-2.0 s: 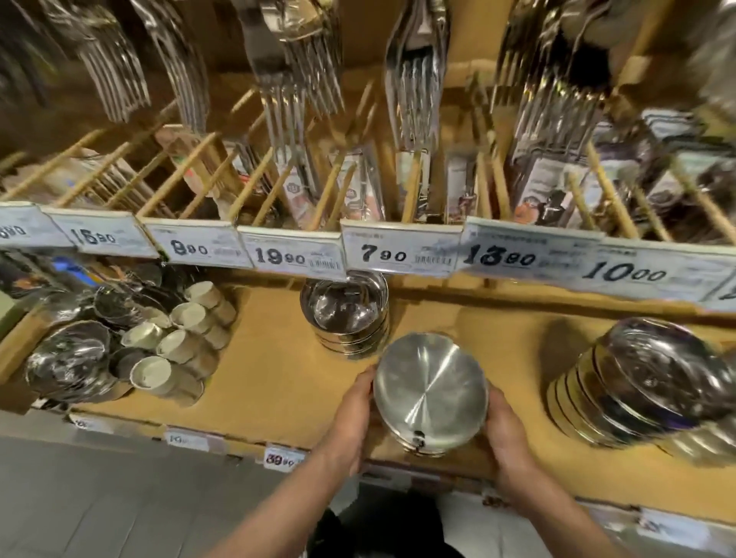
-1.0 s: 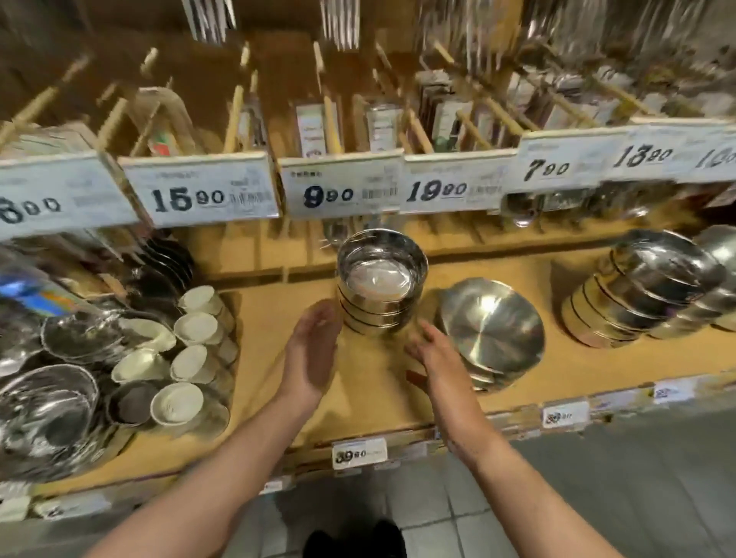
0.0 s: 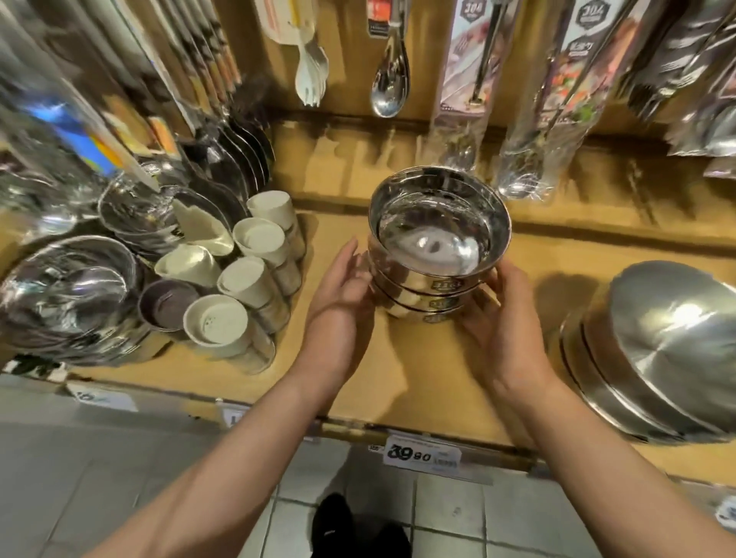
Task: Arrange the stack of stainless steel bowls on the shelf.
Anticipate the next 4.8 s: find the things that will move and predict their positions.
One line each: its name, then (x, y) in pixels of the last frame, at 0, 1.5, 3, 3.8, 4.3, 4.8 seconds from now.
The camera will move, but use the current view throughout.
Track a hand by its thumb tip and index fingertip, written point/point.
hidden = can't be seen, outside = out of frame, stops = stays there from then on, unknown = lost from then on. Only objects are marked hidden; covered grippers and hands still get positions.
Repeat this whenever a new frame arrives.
stack of wide brushed steel bowls: (661, 351) (661, 351) (535, 264) (530, 271) stops
stack of wide polished steel bowls: (436, 242) (335, 257) stops
left hand: (379, 280)/(358, 249) (315, 335)/(308, 313) (482, 261)/(503, 265) (472, 255)/(495, 251) (556, 386)/(587, 405) outside
right hand: (495, 255)/(472, 239) (433, 300)/(430, 284) (612, 267)/(588, 261) (609, 277)/(578, 258) outside outside

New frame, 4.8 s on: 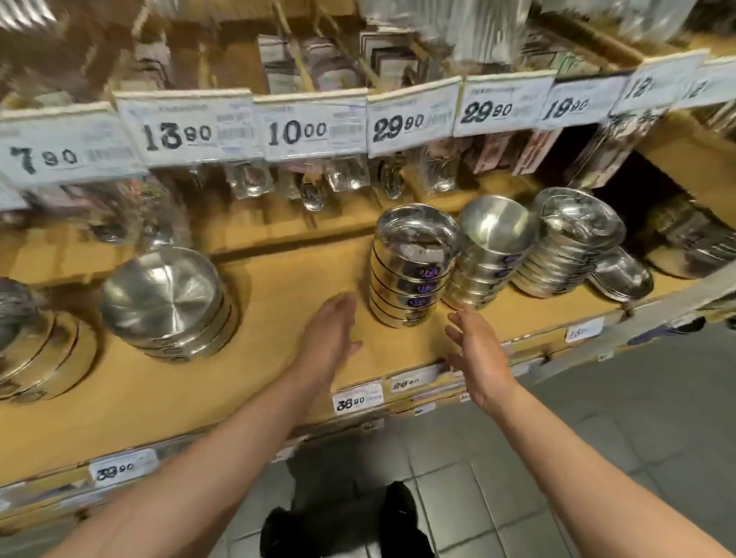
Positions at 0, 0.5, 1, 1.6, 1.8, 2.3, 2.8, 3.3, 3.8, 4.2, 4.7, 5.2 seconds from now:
tall stack of polished steel bowls with purple stickers: (412, 262) (399, 257) (319, 254) (310, 249) (304, 253) stops
stack of small brushed steel bowls: (489, 250) (489, 250) (489, 250) (489, 250) (489, 250) (489, 250) (480, 246) (431, 226) stops
stack of shallow polished steel dishes: (567, 240) (567, 240) (567, 240) (567, 240) (567, 240) (567, 240) (567, 240) (567, 240) (567, 240) (567, 240) (560, 225) (545, 211)
left hand: (352, 306)/(355, 297) (362, 284)/(379, 278) (287, 278)/(305, 270) (277, 285)/(291, 274) (277, 307)/(285, 296) (417, 300)/(424, 300) (451, 265)/(461, 264) (400, 249)/(419, 239) (400, 272)/(400, 266) (501, 274)/(511, 275) (520, 233)/(527, 230) (504, 225)/(498, 216)
right hand: (460, 310)/(448, 299) (427, 284)/(410, 275) (347, 280)/(338, 274) (343, 277)/(330, 268) (368, 282)/(366, 273) (521, 301)/(508, 300) (501, 262)/(482, 256) (453, 237)/(434, 234) (474, 262)/(461, 253) (591, 297)/(572, 293) (582, 243)/(566, 233) (567, 232)/(553, 220)

